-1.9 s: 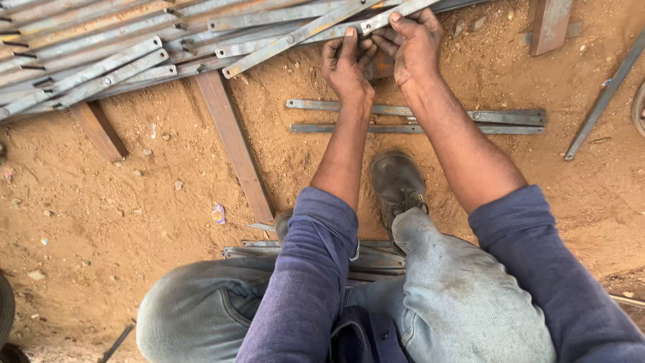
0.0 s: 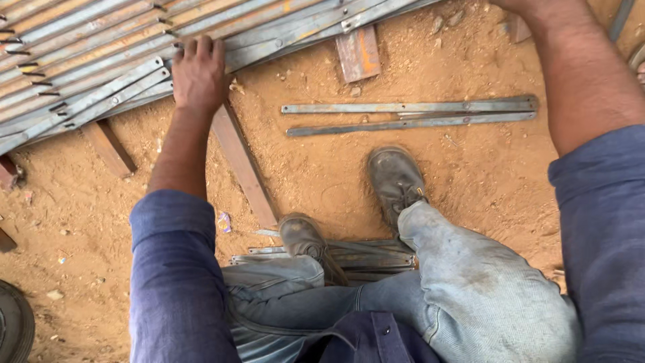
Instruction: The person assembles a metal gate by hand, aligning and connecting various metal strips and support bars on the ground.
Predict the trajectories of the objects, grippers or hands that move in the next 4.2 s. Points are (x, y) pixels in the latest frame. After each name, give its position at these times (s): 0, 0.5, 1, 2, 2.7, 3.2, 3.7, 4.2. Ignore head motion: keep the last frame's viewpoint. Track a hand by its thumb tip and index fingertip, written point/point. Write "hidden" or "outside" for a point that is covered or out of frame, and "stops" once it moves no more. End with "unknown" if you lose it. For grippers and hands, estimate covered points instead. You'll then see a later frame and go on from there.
riveted scissor-link metal strips: (322, 24) (291, 40) (307, 34) (341, 20) stops
rust-stained riveted metal strip pair: (408, 107) (408, 107) (408, 107) (456, 179) hidden hidden hidden hidden
grey riveted metal strip pair: (411, 124) (411, 124) (411, 124) (448, 189) hidden hidden hidden hidden
left hand: (229, 79)/(217, 41) (225, 80)/(213, 34) (251, 86)/(230, 43) outside unknown

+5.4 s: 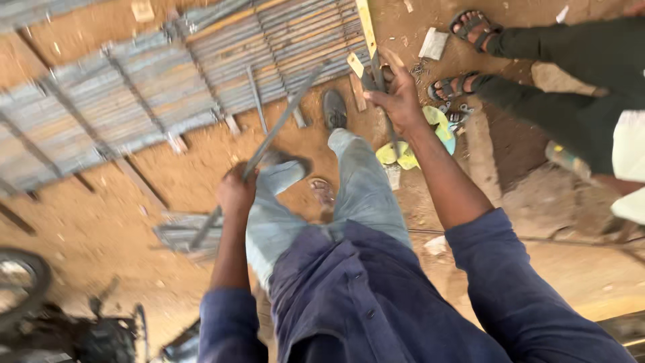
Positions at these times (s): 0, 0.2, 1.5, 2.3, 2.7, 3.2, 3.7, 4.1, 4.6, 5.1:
rust-stained riveted metal strip pair: (371, 45) (310, 46) (296, 62) (310, 74) (317, 75) (320, 75) (318, 76) (306, 84) (288, 96) (282, 98)
grey riveted metal strip pair: (257, 156) (271, 146) (297, 130) stops
left hand: (257, 167)/(248, 161) (273, 153)/(265, 150) (303, 83)/(295, 76) (302, 76)/(278, 58) (313, 85)/(307, 74) (320, 86)/(309, 75) (323, 75)/(318, 67) (306, 88)/(301, 82) (295, 100)/(291, 93) (289, 97)/(283, 94)
right hand: (368, 90)/(382, 43) (358, 97)/(356, 65) (328, 53)/(321, 58) (389, 51)/(380, 44) (404, 35)/(388, 20) (398, 32)/(384, 38) (396, 40)/(382, 45) (320, 83)/(322, 80) (315, 91)/(307, 79) (311, 91)/(304, 85)

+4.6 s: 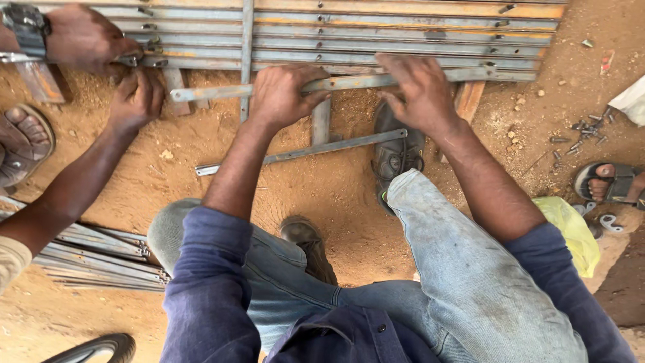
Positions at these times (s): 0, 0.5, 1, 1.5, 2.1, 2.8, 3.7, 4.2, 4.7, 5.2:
rust-stained riveted metal strip pair: (338, 83) (311, 80) (358, 45) (325, 56) (295, 82) (302, 65) (299, 84) stops
grey riveted metal strip pair: (302, 152) (302, 152) (302, 152) (302, 152) (302, 152) (302, 152) (302, 152) (275, 182) (296, 156) (296, 163)
single flat metal strip with holes: (246, 52) (246, 52) (252, 50) (264, 170) (244, 178) (244, 178) (244, 178) (241, 182) (224, 170) (191, 155)
left hand: (331, 96)/(326, 77) (317, 84)/(306, 72) (249, 85)/(242, 63) (261, 168)/(286, 152) (306, 74)/(296, 58) (301, 66)/(293, 50) (273, 110)/(274, 111) (247, 183)/(251, 174) (235, 165)/(238, 158) (288, 183)/(281, 165)
right hand: (384, 94)/(380, 59) (370, 91)/(360, 70) (414, 56)/(413, 36) (398, 63)/(395, 45) (371, 80)/(360, 64) (366, 74)/(357, 58) (376, 108)/(368, 89) (351, 155)/(341, 145) (373, 135)/(370, 126) (391, 145)/(385, 133)

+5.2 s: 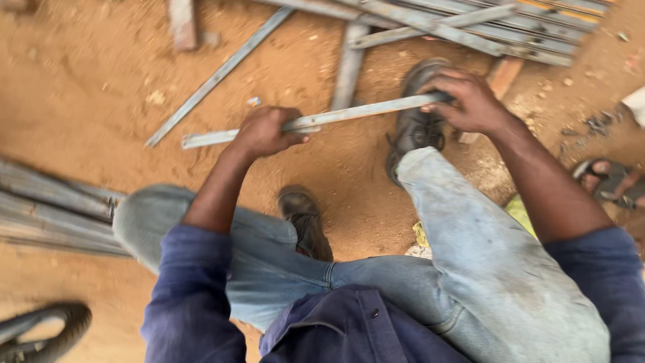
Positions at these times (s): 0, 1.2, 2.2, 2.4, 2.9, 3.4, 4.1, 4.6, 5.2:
rust-stained riveted metal strip pair: (388, 12) (385, 4) (367, 4) outside (362, 2) (357, 7) stops
grey riveted metal strip pair: (317, 119) (248, 117) (255, 105) (255, 105) (255, 105) (255, 105) (255, 105) (246, 114) (229, 117)
left hand: (304, 141)/(296, 121) (220, 141)/(216, 125) (335, 4)/outside (341, 3)/outside (336, 2)/outside (281, 51)/(277, 30) (253, 84)/(223, 56) (202, 91)/(216, 66) (114, 142)/(113, 116)
right hand: (423, 111)/(419, 97) (443, 47)/(447, 32) (429, 36)/(408, 31) (436, 28)/(410, 28) (427, 33)/(404, 31) (496, 18)/outside (370, 117)/(356, 107) (336, 114)/(321, 89) (305, 100)/(295, 91)

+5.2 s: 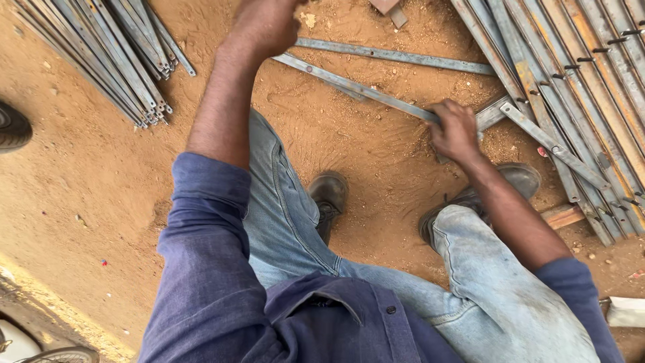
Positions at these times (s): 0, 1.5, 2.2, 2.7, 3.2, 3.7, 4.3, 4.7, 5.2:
grey riveted metal strip pair: (348, 85) (542, 96) (538, 100) (530, 100) (530, 94) (532, 98) (530, 103) (530, 103) (541, 99)
left hand: (286, 27)/(305, 8) (537, 93)/(555, 78) (515, 96)/(514, 85) (505, 98)/(503, 86) (517, 95)/(530, 76) (506, 99)/(513, 82) (502, 105)/(506, 88) (499, 105)/(506, 86) (509, 102)/(516, 84)
right hand: (429, 123)/(428, 111) (582, 123)/(590, 117) (564, 119)/(576, 109) (554, 118)/(562, 110) (556, 118)/(565, 111) (556, 116)/(563, 109) (549, 120)/(558, 113) (551, 122)/(556, 114) (556, 121)/(566, 109)

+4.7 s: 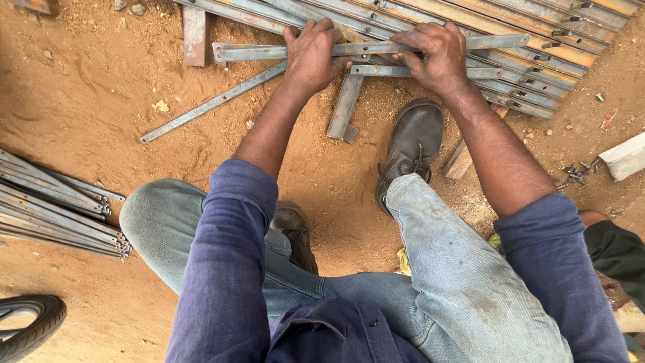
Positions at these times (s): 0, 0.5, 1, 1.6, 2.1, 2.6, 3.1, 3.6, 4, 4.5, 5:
rust-stained riveted metal strip pair: (358, 37) (358, 37) (358, 37) (367, 38) (375, 37) (384, 35) (384, 31) (386, 33) (386, 36) (386, 28) (396, 35)
left hand: (347, 67)/(341, 47) (349, 62)/(344, 43) (329, 55)/(322, 32) (345, 58)/(342, 62) (344, 59)/(341, 57) (343, 53)/(340, 56) (343, 58)/(339, 57) (343, 56)/(339, 54) (342, 57)/(338, 56) (342, 55)/(339, 57) (295, 48)/(291, 22)
right hand: (398, 52)/(396, 43) (402, 48)/(401, 34) (395, 50)/(397, 31) (387, 73)/(385, 72) (393, 67)/(392, 63) (393, 63)/(396, 60) (389, 63)/(392, 58) (393, 60)/(396, 55) (390, 62)/(394, 56) (390, 59)/(390, 64) (461, 77)/(486, 38)

